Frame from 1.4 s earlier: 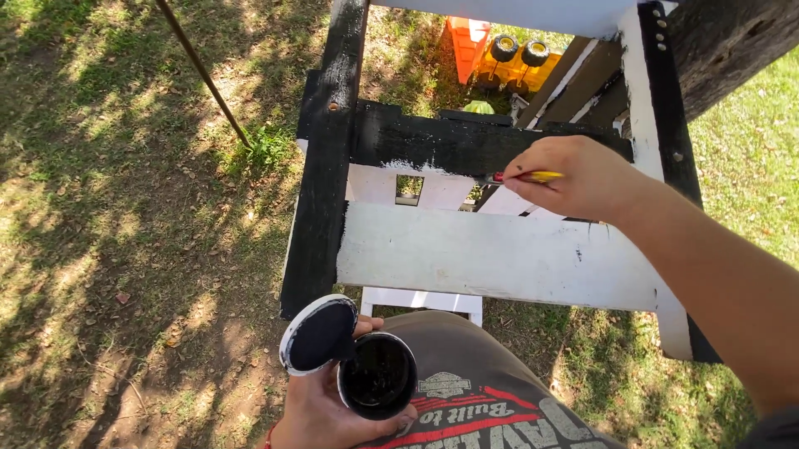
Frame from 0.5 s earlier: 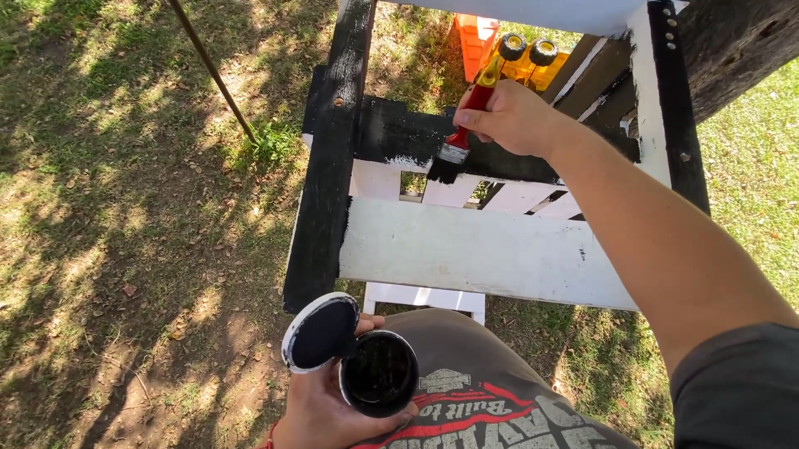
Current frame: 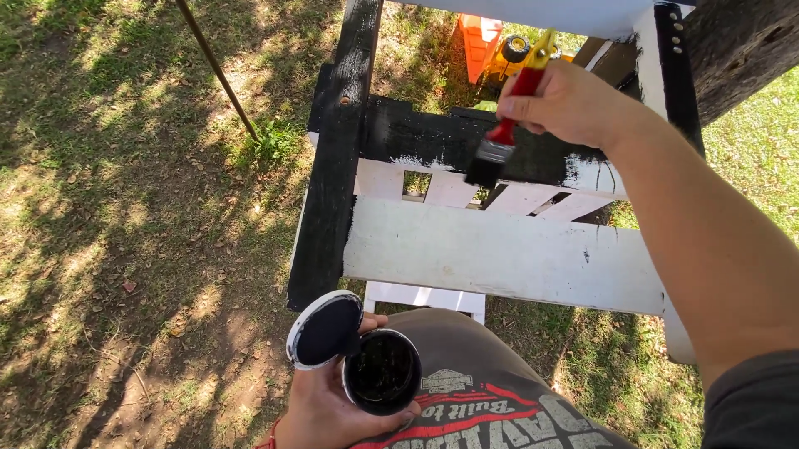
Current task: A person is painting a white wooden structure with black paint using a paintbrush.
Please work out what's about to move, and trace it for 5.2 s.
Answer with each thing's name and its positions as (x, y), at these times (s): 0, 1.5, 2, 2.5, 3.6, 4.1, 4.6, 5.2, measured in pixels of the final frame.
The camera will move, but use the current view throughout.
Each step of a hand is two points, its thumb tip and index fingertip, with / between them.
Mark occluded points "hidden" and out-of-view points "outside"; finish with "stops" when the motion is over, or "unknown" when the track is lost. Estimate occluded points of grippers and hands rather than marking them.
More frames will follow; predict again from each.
red and yellow paintbrush: (509, 115) (470, 171) (479, 127) (487, 118) (451, 101) (540, 98) (573, 313) (479, 330)
small black paint can with flip lid: (380, 370) (376, 365) (372, 364) (371, 360) (387, 369) (353, 344) (381, 314) (392, 325)
left hand: (414, 407)/(378, 324) (405, 403)/(370, 317) (398, 398)/(369, 316) (399, 394)/(368, 314) (422, 405)/(384, 320) (385, 380)/(343, 304) (406, 348)/(360, 268) (416, 356)/(365, 264)
right hand: (500, 110)/(501, 127) (455, 168)/(462, 185) (470, 106)/(479, 138) (481, 104)/(487, 132) (448, 91)/(454, 102) (544, 166)/(543, 163) (617, 332)/(631, 304) (440, 340)/(455, 322)

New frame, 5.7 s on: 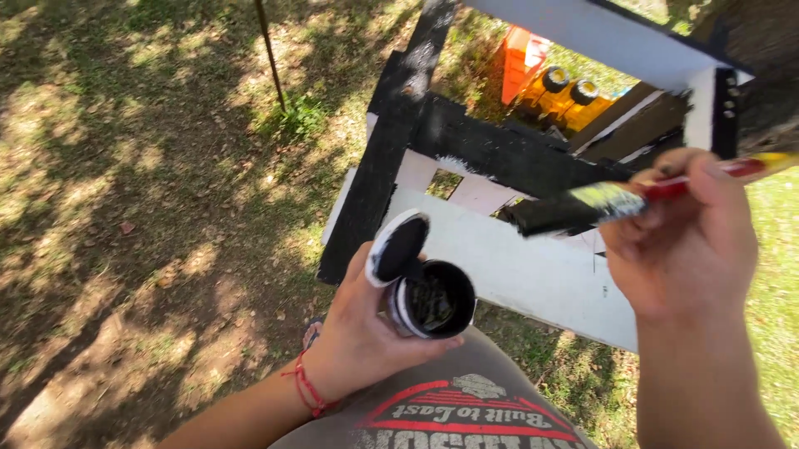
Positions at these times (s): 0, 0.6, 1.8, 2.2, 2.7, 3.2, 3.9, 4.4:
red and yellow paintbrush: (655, 192) (519, 147) (498, 156) (493, 145) (532, 155) (529, 175) (529, 184) (547, 124)
small black paint can with flip lid: (431, 301) (399, 349) (394, 353) (392, 357) (392, 363) (395, 358) (393, 358) (388, 347)
left hand: (455, 344)/(417, 247) (424, 386)/(396, 298) (417, 385)/(390, 301) (417, 394)/(389, 307) (417, 395)/(390, 311) (421, 398)/(397, 310) (419, 391)/(394, 306) (417, 387)/(390, 301)
right hand: (691, 166)/(663, 172) (524, 137)/(520, 143) (497, 163)/(493, 159) (492, 148)/(490, 153) (531, 151)/(528, 157) (524, 181)/(517, 181) (535, 191)/(526, 190) (550, 123)/(541, 122)

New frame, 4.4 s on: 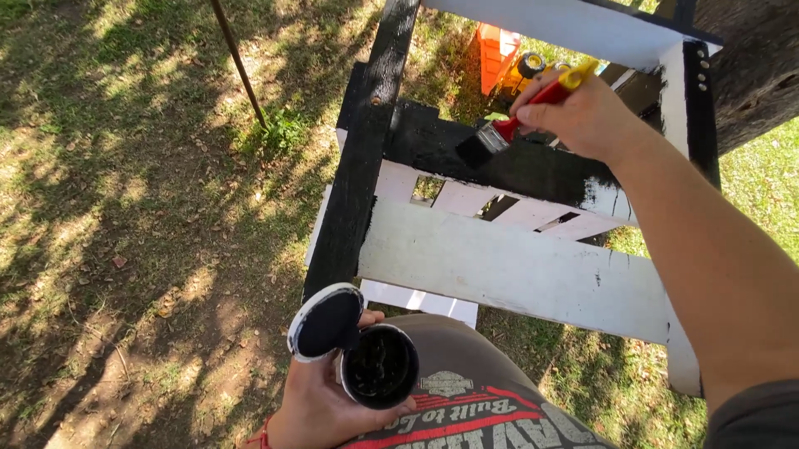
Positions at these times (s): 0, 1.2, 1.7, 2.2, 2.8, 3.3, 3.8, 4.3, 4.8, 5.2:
red and yellow paintbrush: (517, 120) (510, 107) (519, 100) (497, 101) (512, 107) (450, 65) (474, 78) (487, 119) (494, 58) (494, 108)
small black paint can with flip lid: (377, 365) (389, 362) (385, 365) (379, 367) (377, 367) (371, 369) (371, 373) (363, 381) (362, 387) (361, 390)
left hand: (410, 404)/(375, 318) (422, 397)/(390, 313) (420, 399)/(387, 318) (412, 402)/(379, 320) (411, 396)/(378, 316) (404, 397)/(368, 318) (402, 401)/(368, 319) (399, 409)/(363, 331) (399, 421)/(360, 337) (397, 422)/(360, 340)
right hand: (519, 119)/(511, 118) (503, 107)/(504, 119) (519, 96)/(516, 105) (495, 91)/(503, 117) (500, 102)/(504, 116) (441, 68)/(442, 74) (472, 75)/(471, 78) (483, 109)/(481, 121) (493, 47)/(491, 61) (492, 100)/(495, 115)

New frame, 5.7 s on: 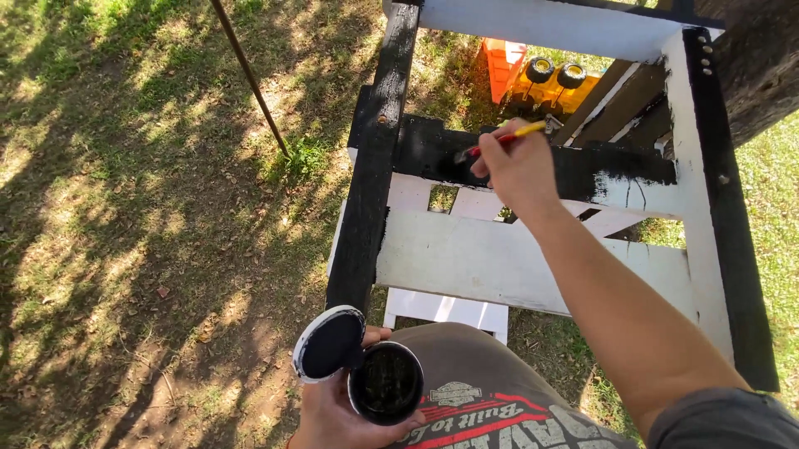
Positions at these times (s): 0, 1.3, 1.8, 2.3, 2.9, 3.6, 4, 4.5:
red and yellow paintbrush: (492, 145) (546, 123) (561, 107) (532, 123) (553, 116) (541, 115) (547, 111) (528, 119)
small black paint can with flip lid: (383, 383) (398, 379) (399, 374) (386, 376) (385, 373) (390, 374) (392, 385) (396, 401)
left hand: (421, 414)/(381, 337) (435, 419)/(399, 336) (431, 414)/(402, 331) (419, 414)/(394, 331) (417, 412)/(390, 329) (424, 412)/(393, 330) (433, 421)/(390, 340) (438, 435)/(395, 355)
right hand: (486, 135)/(485, 142) (539, 116)/(535, 128) (553, 107)/(549, 112) (533, 109)/(528, 125) (545, 104)/(548, 115) (542, 105)/(545, 125) (543, 97)/(548, 124) (531, 103)/(527, 120)

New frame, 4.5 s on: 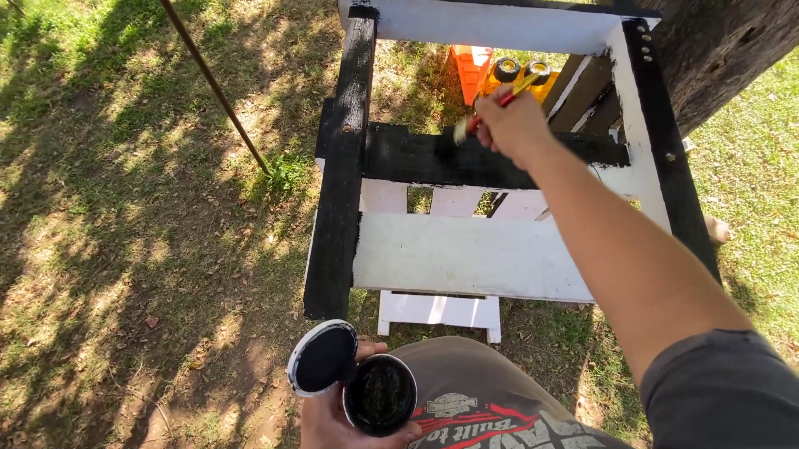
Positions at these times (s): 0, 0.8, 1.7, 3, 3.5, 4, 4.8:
red and yellow paintbrush: (484, 115) (724, 90) (656, 102) (562, 113) (640, 244) (704, 353) (566, 316)
small black paint can with flip lid: (378, 394) (384, 384) (558, 366) (429, 334) (428, 315) (417, 292) (466, 301)
left hand: (420, 422)/(375, 351) (427, 420)/(391, 347) (599, 395)/(549, 331) (456, 358)/(430, 292) (425, 284)/(435, 288) (438, 326)/(401, 249) (485, 337)/(453, 259)
right hand: (485, 99)/(483, 116) (705, 83)/(711, 87) (654, 101)/(645, 110) (570, 102)/(563, 107) unknown

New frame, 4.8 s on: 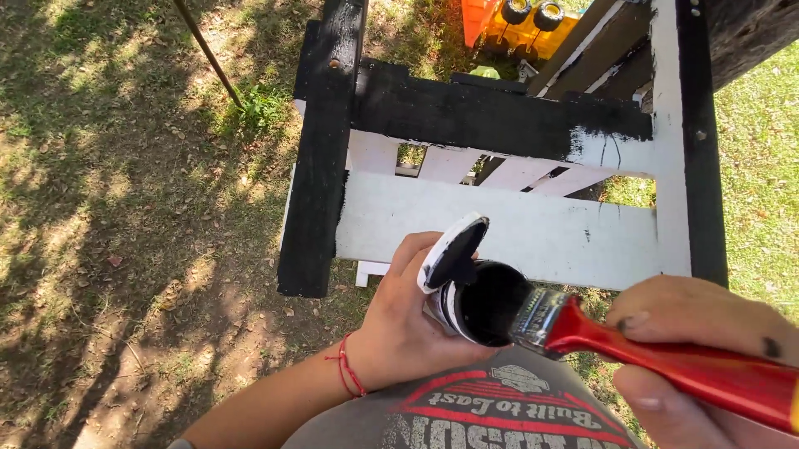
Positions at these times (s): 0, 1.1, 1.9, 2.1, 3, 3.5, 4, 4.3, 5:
red and yellow paintbrush: (612, 343) (756, 139) (658, 100) (676, 101) (622, 54) (605, 37) (594, 40) (575, 32) (530, 24)
small black paint can with flip lid: (484, 303) (470, 292) (473, 291) (472, 289) (462, 289) (455, 288) (449, 287) stops
left hand: (503, 346)/(473, 253) (493, 331)/(461, 247) (494, 330)/(472, 246) (493, 327)/(468, 238) (484, 322)/(459, 239) (478, 319)/(453, 241) (472, 319)/(448, 241) stops
right hand: (624, 373)/(640, 309) (781, 127)/(773, 135) (671, 91)/(664, 97) (678, 95)/(670, 100) (616, 32)/(632, 46) (610, 13)/(605, 32) (579, 33)/(596, 45) (585, 11)/(579, 25) (540, 11)/(536, 19)

